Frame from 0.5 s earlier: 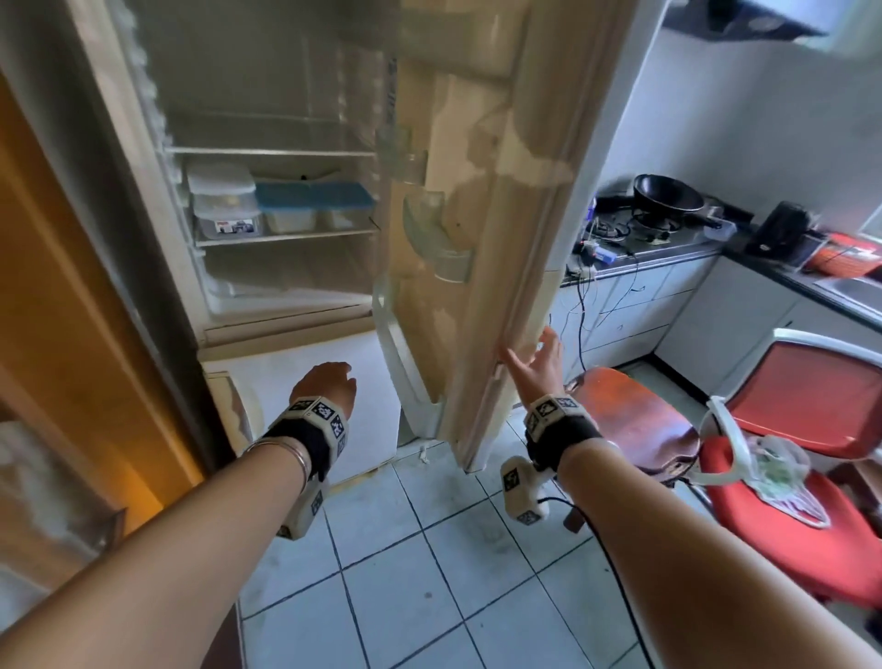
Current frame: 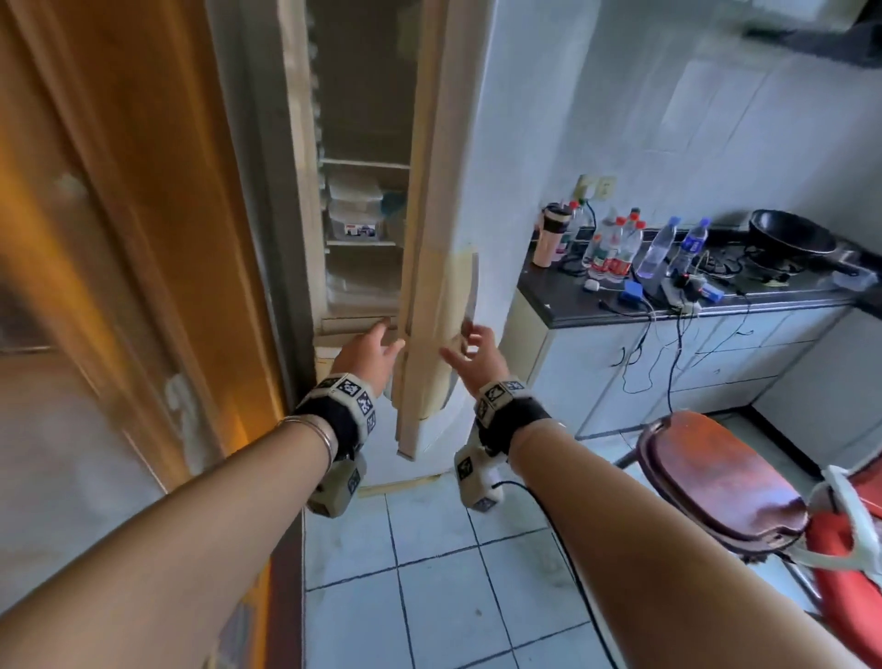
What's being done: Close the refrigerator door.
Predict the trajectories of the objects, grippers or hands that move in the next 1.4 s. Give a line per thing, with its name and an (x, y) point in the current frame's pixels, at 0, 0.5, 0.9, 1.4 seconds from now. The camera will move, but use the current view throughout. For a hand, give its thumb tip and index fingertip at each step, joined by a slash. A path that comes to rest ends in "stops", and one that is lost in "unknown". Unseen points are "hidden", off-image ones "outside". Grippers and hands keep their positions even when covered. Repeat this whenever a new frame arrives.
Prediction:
white upper refrigerator door: (475, 221) (430, 152) (429, 130) (438, 123)
left hand: (399, 338)/(381, 321) (348, 220)/(310, 212) (327, 195)/(305, 190) (326, 185)/(304, 179)
right hand: (437, 349)/(467, 330) (390, 266)/(402, 232) (379, 189)/(372, 143) (367, 188)/(349, 134)

